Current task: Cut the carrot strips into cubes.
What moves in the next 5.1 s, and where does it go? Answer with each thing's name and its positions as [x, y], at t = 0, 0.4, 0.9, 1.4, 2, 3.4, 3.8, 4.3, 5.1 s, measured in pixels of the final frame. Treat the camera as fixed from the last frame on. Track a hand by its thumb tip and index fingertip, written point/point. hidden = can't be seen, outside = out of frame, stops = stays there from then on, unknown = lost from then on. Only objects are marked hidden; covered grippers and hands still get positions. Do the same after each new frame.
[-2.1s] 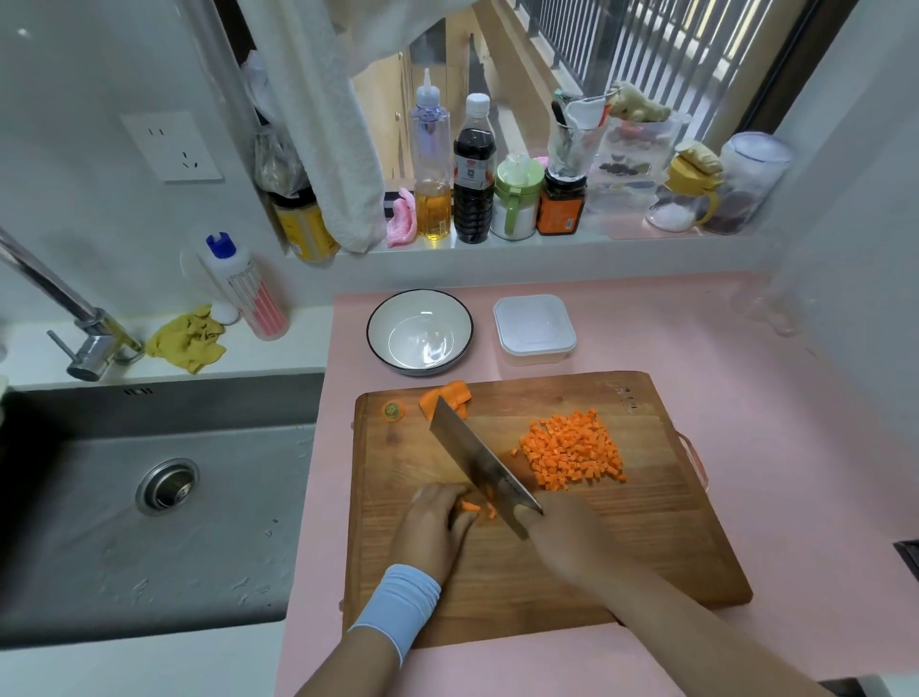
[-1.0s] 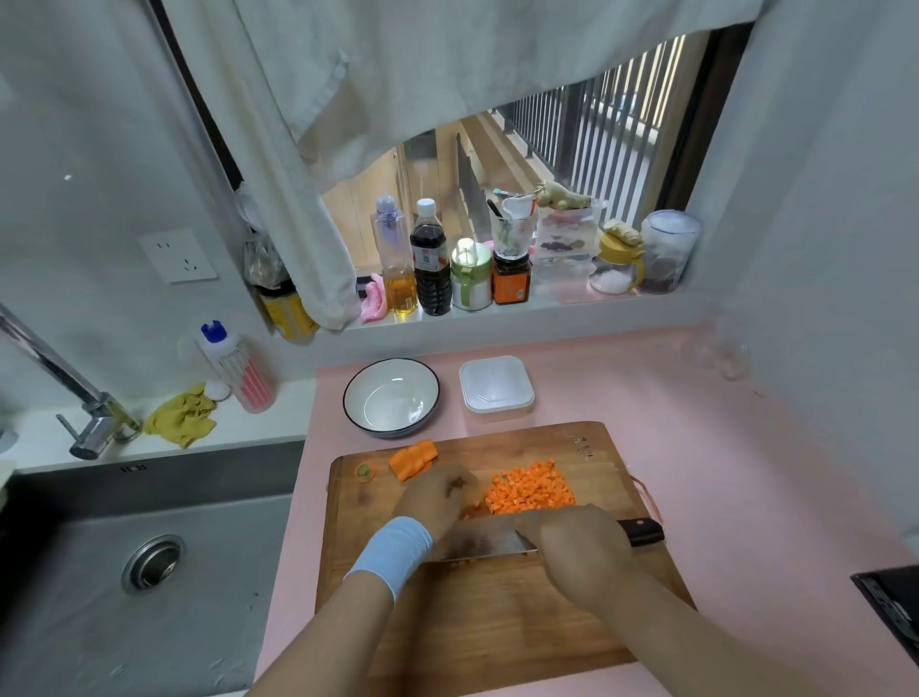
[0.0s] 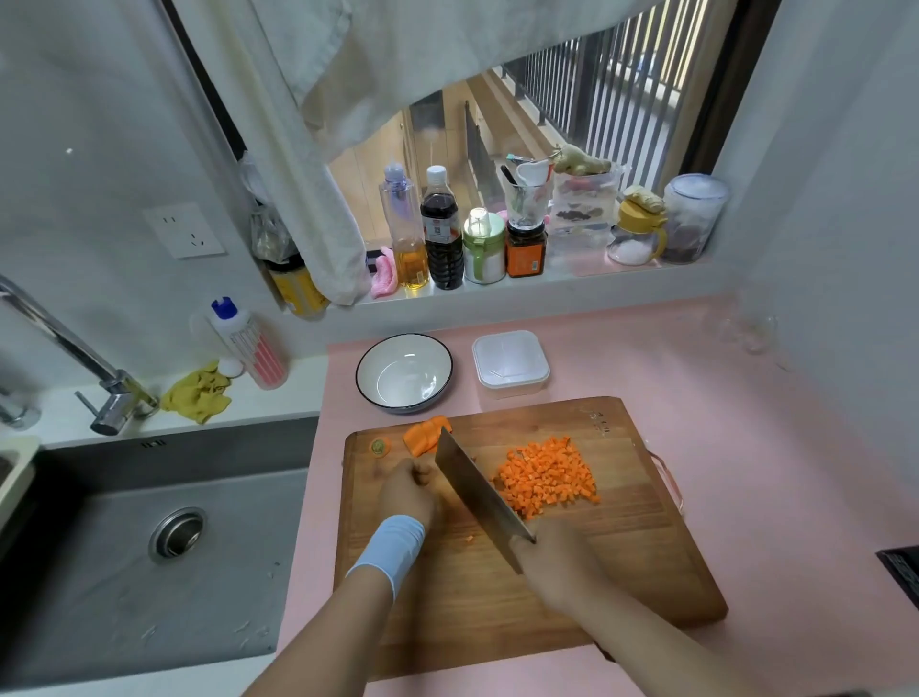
steel cleaver with dark handle: [485, 503] [520, 480] [528, 444] [500, 435] [471, 454] [465, 517] [466, 510] [461, 505] [462, 515]
stack of carrot slices cut into strips: [418, 438] [418, 438] [418, 438] [428, 438] [447, 496] [461, 516] stops
left hand: [410, 491]/[432, 477] [472, 546]/[463, 531] [494, 480]/[486, 439] [418, 447]/[436, 440] [452, 500]/[448, 466] [457, 524]/[462, 518] [456, 522]/[458, 525] stops
right hand: [515, 535]/[519, 564] [544, 516]/[545, 540] [552, 477]/[547, 505] [525, 463]/[530, 490] [500, 480]/[506, 509] [504, 542]/[501, 548] [511, 553]/[509, 557] [506, 546]/[503, 556] [511, 555]/[511, 569]

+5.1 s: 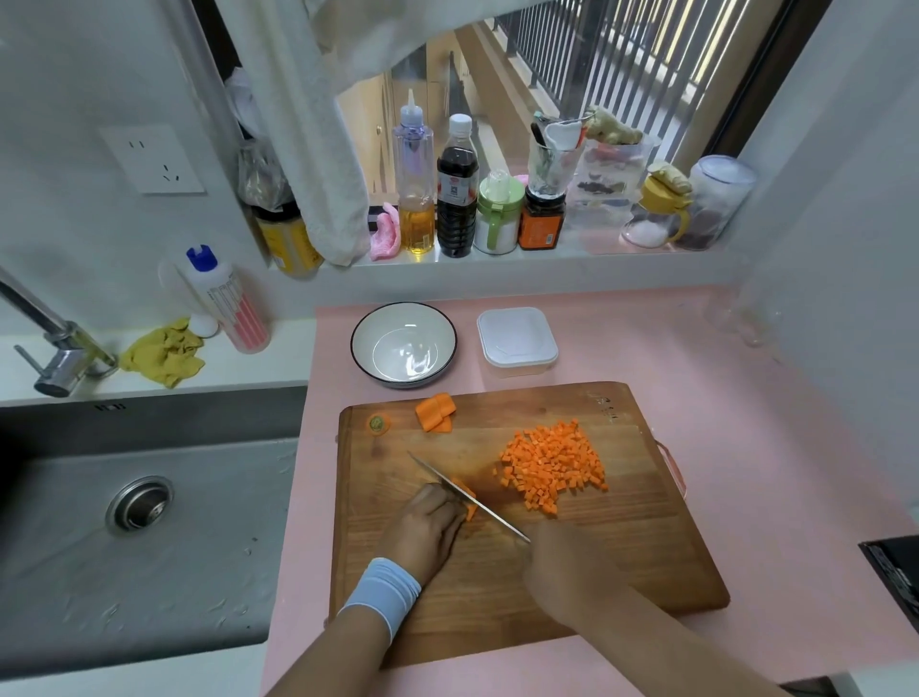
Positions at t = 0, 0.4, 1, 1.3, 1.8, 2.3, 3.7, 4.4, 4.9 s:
steel cleaver with dark handle: [477, 503] [469, 491] [470, 498] [470, 497] [463, 492] [465, 501] [486, 451] [456, 513] [500, 476]
stack of carrot slices cut into strips: [467, 504] [468, 509] [467, 511] [467, 513] [467, 511] [466, 515] [463, 499] [464, 484] [459, 504]
left hand: [462, 509]/[465, 511] [462, 511]/[465, 510] [462, 508]/[462, 514] [461, 511]/[463, 513] [460, 510]/[460, 514] [459, 513]/[460, 513] [462, 506]/[468, 485] [459, 471]/[465, 459] [421, 442]/[428, 440]
right hand: [530, 547]/[528, 561] [520, 534]/[523, 547] [518, 538]/[518, 549] [515, 541]/[517, 551] [500, 526]/[507, 539] [503, 536]/[512, 556] [519, 489]/[531, 517] [556, 538]/[526, 524] [544, 505]/[545, 525]

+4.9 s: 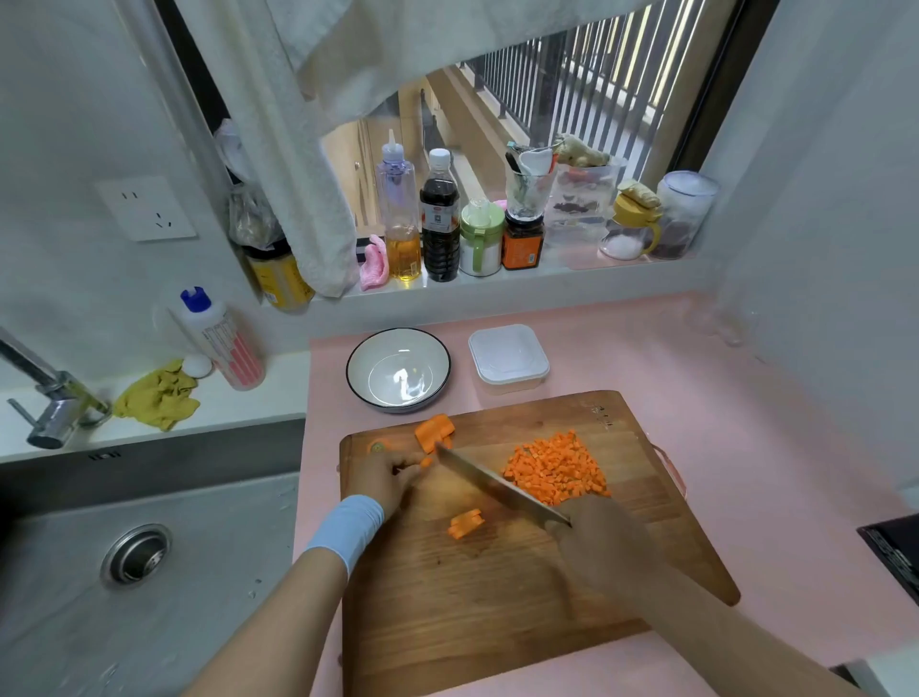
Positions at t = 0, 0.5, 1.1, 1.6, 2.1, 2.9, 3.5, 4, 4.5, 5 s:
steel cleaver with dark handle: [504, 490] [496, 496] [487, 505] [474, 522] [475, 502] [475, 526] [466, 507] [479, 532] [462, 512] [472, 537]
left hand: [423, 463]/[430, 461] [474, 529]/[467, 490] [469, 548]/[473, 535] [472, 541]/[476, 531] [473, 539]/[466, 547] [471, 540]/[477, 528] [471, 542]/[469, 546] stops
right hand: [550, 515]/[553, 535] [533, 530]/[537, 551] [527, 540]/[525, 547] [523, 552]/[517, 551] [521, 548]/[517, 557] [529, 562]/[521, 570] [514, 550]/[513, 557] [527, 568]/[525, 571] [510, 554]/[509, 566] [525, 569]/[523, 572]

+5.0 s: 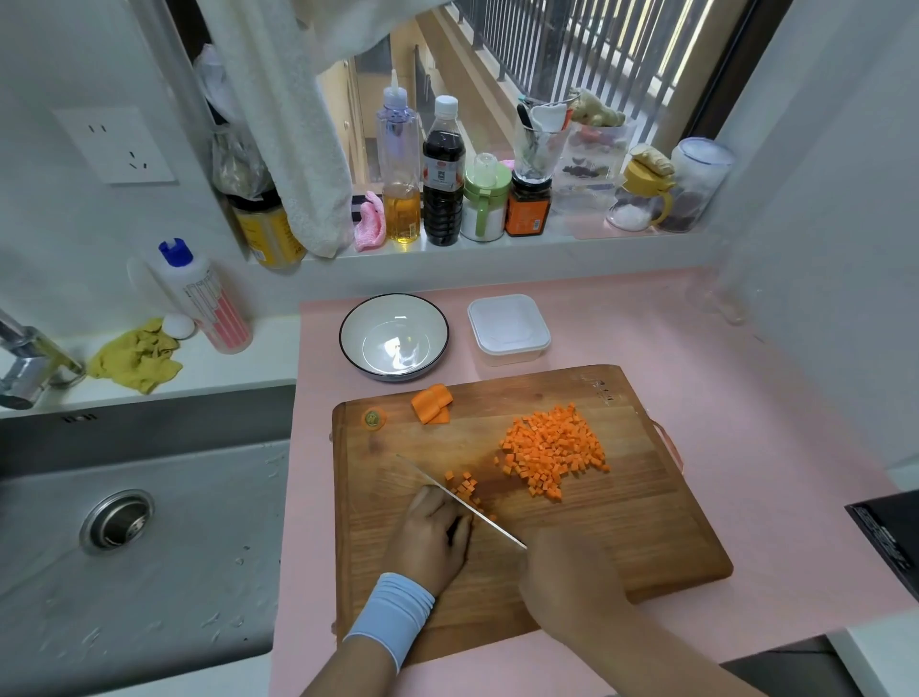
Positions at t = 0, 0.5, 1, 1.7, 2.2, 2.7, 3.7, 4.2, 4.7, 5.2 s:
steel cleaver with dark handle: [472, 509] [456, 484] [454, 489] [460, 491] [484, 469] [515, 487] [548, 480] [550, 414] [542, 402] [533, 405]
stack of carrot slices cut into strips: [464, 487] [465, 483] [464, 491] [468, 484] [483, 503] [501, 503] [533, 459] [558, 484] [496, 475] [514, 479]
left hand: [464, 518]/[467, 512] [464, 518]/[466, 514] [461, 526]/[461, 519] [462, 522]/[464, 517] [481, 509]/[481, 509] [454, 430]/[480, 437] [500, 456]/[531, 452] [547, 451]/[554, 449] [499, 496]/[472, 453] [491, 516]/[482, 486]
right hand: [527, 541]/[523, 545] [503, 524]/[507, 536] [504, 529]/[503, 537] [504, 529]/[508, 541] [521, 503]/[530, 527] [606, 487]/[585, 490] [628, 456]/[601, 467] [583, 446]/[589, 457] [568, 437]/[572, 452] [563, 443]/[567, 467]

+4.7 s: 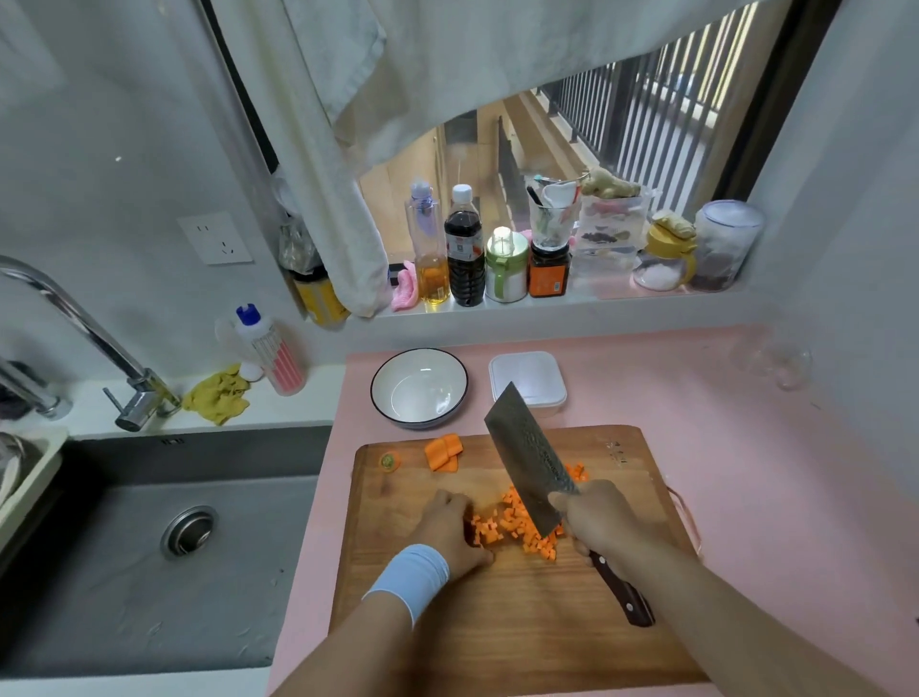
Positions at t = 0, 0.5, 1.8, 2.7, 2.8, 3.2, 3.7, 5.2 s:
steel cleaver with dark handle: [531, 458] [521, 461] [454, 510] [480, 532] [476, 537] [465, 544] [479, 533] [474, 533]
stack of carrot slices cut into strips: [438, 451] [438, 451] [454, 546] [470, 536] [472, 539] [470, 535] [469, 539] [472, 547]
left hand: [491, 549]/[473, 503] [480, 568]/[477, 537] [457, 567]/[445, 543] [472, 555]/[469, 557] [473, 553]/[469, 555] [473, 555]/[476, 544] [466, 555]/[472, 553] [470, 554]/[470, 555]
right hand: [555, 496]/[558, 512] [547, 501]/[550, 526] [485, 543]/[485, 566] [518, 568]/[516, 569] [512, 569]/[507, 554] [509, 583]/[503, 570] [516, 578]/[518, 585] [516, 579]/[518, 589]

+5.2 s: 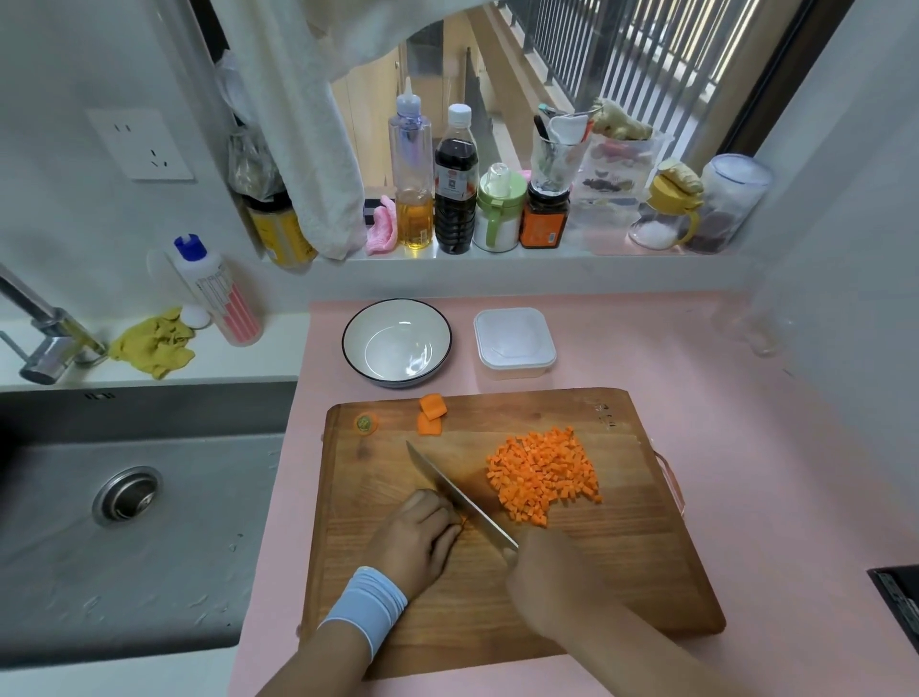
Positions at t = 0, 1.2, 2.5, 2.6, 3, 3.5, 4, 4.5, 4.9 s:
steel cleaver with dark handle: [467, 503] [462, 508] [458, 513] [453, 508] [449, 504] [462, 472] [478, 479] [466, 496] [464, 496]
left hand: [458, 522]/[458, 523] [458, 524]/[458, 523] [451, 521]/[450, 522] [451, 521]/[450, 522] [450, 519]/[451, 522] [451, 521]/[446, 503] [466, 521]/[450, 482] [430, 531]/[434, 508] [449, 528]/[446, 530]
right hand: [513, 550]/[513, 560] [511, 554]/[513, 565] [504, 553]/[513, 561] [498, 548]/[508, 557] [498, 550]/[506, 567] [502, 512]/[512, 539] [515, 517]/[523, 540] [508, 533]/[513, 554] [508, 537]/[513, 554]

